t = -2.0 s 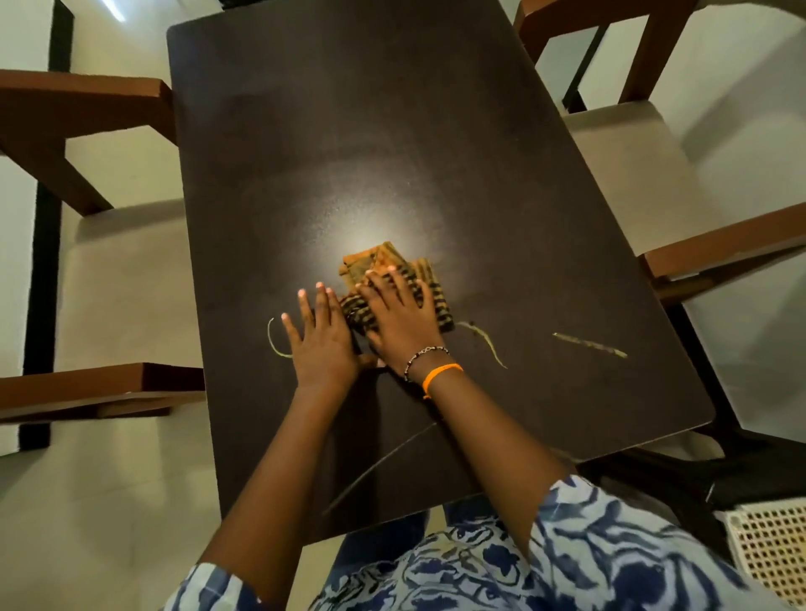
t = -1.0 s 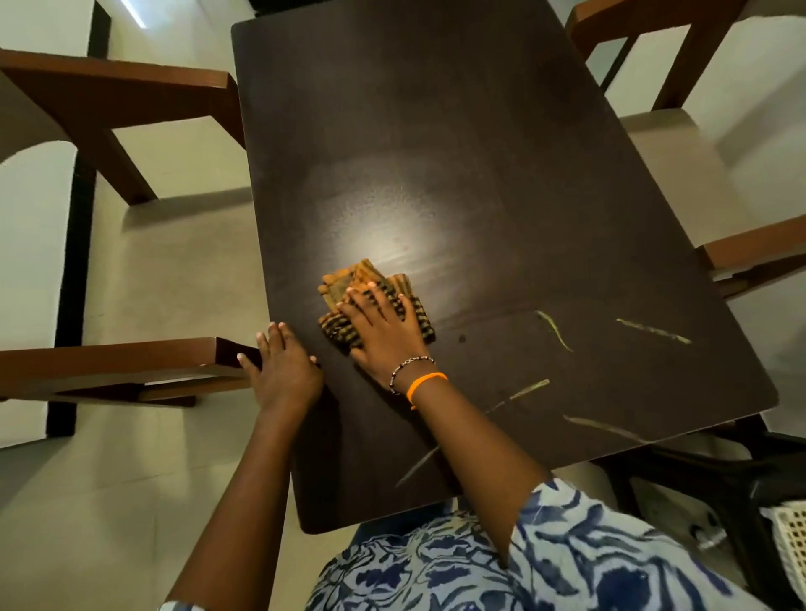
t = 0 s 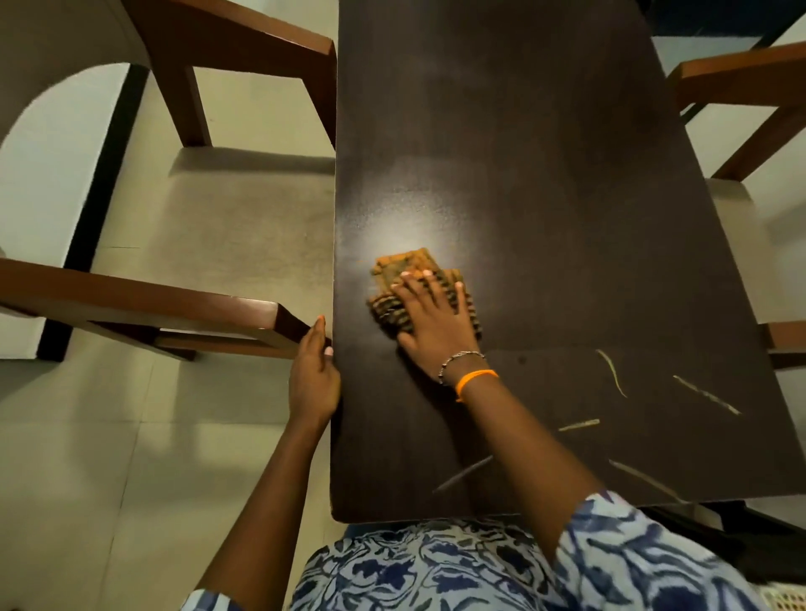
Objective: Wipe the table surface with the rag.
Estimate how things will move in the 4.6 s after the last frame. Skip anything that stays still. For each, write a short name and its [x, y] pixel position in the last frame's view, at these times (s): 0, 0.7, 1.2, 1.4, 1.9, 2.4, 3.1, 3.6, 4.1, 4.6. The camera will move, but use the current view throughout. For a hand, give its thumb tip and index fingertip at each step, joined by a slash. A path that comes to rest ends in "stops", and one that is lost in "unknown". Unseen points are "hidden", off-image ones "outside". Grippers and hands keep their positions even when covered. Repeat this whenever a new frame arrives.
orange and black checked rag: [421, 296] [379, 273] [402, 311] [515, 309] [471, 330] [459, 344] [372, 363] [490, 360] [484, 361] [503, 361]
left hand: [328, 345]/[320, 315] [333, 335]/[336, 319] [329, 369]/[325, 347] [350, 388]/[329, 353] [338, 395]/[331, 355] [331, 382]/[331, 368] [328, 400]/[329, 381] [329, 405]/[332, 391] [372, 402]/[360, 364] [427, 395]/[447, 363]
right hand: [400, 331]/[396, 282] [346, 300]/[353, 253] [382, 349]/[374, 300] [490, 337]/[492, 288] [438, 354]/[452, 303] [436, 378]/[439, 328] [347, 407]/[344, 354] [448, 371]/[478, 331] [459, 390]/[464, 342] [464, 379]/[478, 335]

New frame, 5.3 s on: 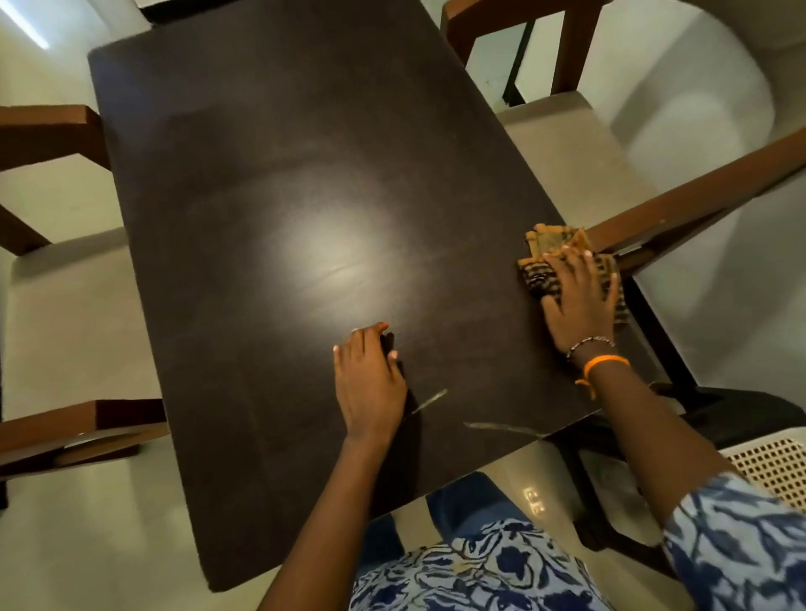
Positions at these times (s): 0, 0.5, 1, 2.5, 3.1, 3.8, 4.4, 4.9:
orange and black checked rag: [570, 271] [416, 335] [535, 226] [571, 279] [416, 341] [551, 310] [603, 311] [404, 389]
left hand: [390, 353]/[381, 324] [383, 324]/[368, 302] [423, 335]/[406, 301] [473, 368]/[425, 305] [420, 438]/[360, 360] [419, 448]/[376, 367] [418, 447]/[385, 369] [359, 491]/[292, 418]
right hand: [546, 297]/[550, 258] [398, 388]/[380, 344] [510, 251]/[513, 211] [548, 319]/[544, 270] [394, 380]/[384, 330] [518, 332]/[532, 287] [576, 338]/[582, 293] [379, 438]/[378, 384]

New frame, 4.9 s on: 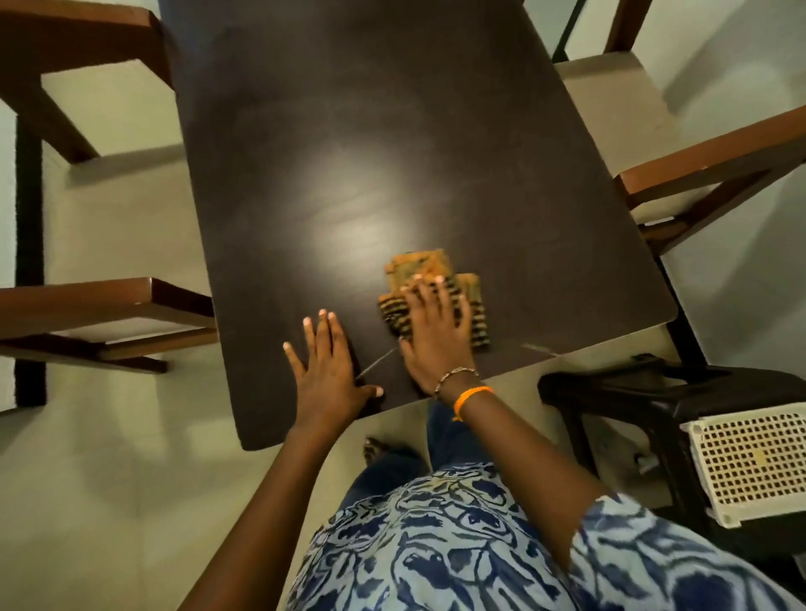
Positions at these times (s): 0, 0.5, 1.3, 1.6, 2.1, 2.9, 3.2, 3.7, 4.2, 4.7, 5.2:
orange and black checked rag: [431, 300] [477, 285] [311, 330] [416, 284] [238, 304] [412, 309] [303, 353] [419, 303] [275, 385] [419, 333] [302, 395]
left hand: [381, 382]/[327, 310] [314, 428]/[229, 365] [307, 436]/[224, 383] [269, 436]/[220, 373] [265, 439]/[222, 377] [268, 440]/[223, 374] [270, 440]/[224, 375] [269, 438]/[229, 378] [269, 454]/[256, 431] [261, 430]/[206, 354] [263, 465]/[213, 382]
right hand: [404, 340]/[407, 294] [458, 315]/[463, 264] [305, 373]/[289, 329] [392, 317]/[400, 269] [223, 343]/[212, 299] [389, 336]/[398, 289] [276, 393]/[286, 347] [398, 328]/[402, 283] [254, 440]/[254, 392] [387, 354]/[403, 310] [292, 446]/[276, 397]

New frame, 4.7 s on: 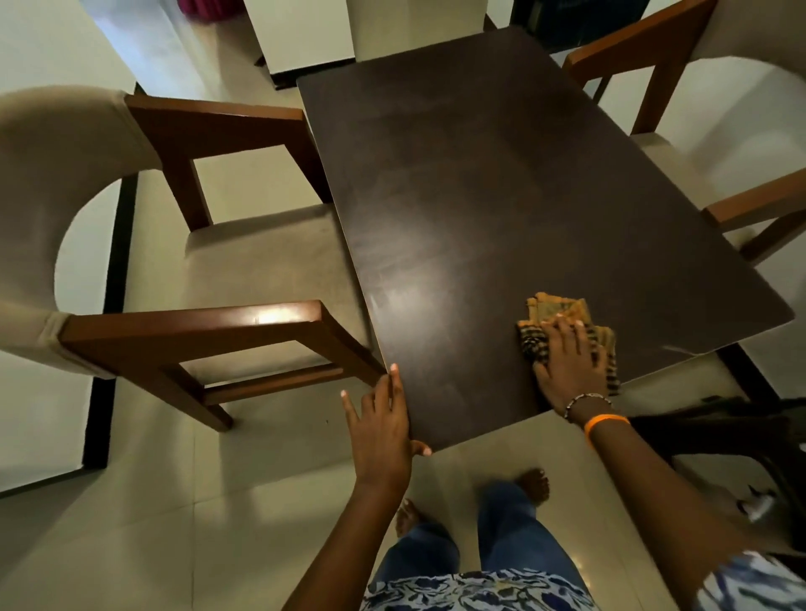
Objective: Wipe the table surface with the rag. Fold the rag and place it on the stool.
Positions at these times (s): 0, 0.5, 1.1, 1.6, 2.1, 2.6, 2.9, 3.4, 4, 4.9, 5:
orange and black checked rag: [567, 340] [465, 401] [533, 373] [643, 334] [596, 334] [699, 279] [718, 271] [629, 262] [625, 321] [655, 356] [656, 367]
left hand: [433, 435]/[388, 359] [431, 474]/[407, 379] [478, 446]/[459, 352] [570, 422]/[545, 320] [564, 419]/[545, 330] [586, 412]/[554, 320] [589, 399]/[557, 312] [624, 375]/[592, 296] [630, 395]/[585, 308] [644, 346]/[582, 320] [631, 351]/[567, 341]
right hand: [536, 362]/[546, 322] [461, 452]/[438, 405] [495, 398]/[494, 363] [630, 358]/[609, 325] [571, 358]/[557, 324] [674, 295]/[670, 264] [681, 280]/[692, 250] [615, 281]/[598, 254] [611, 359]/[589, 324] [645, 389]/[614, 361] [632, 386]/[607, 359]

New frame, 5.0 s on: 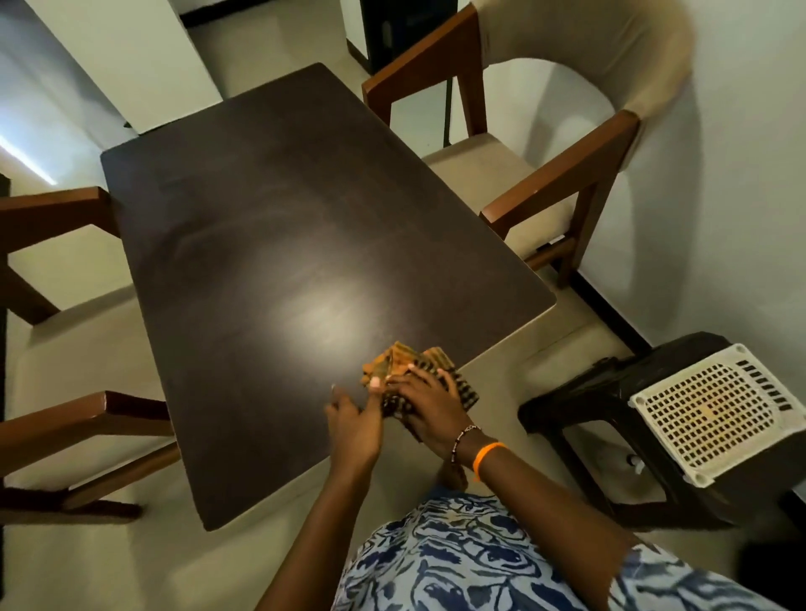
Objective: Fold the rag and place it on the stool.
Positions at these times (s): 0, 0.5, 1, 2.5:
orange and black checked rag: [418, 382] [456, 435] [602, 401] [775, 374]
left hand: [373, 379]/[335, 377] [428, 424]/[443, 405] [559, 387]/[589, 374] [732, 334]/[752, 353]
right hand: [400, 405]/[384, 382] [458, 425]/[454, 379] [616, 385]/[629, 353] outside/[798, 355]

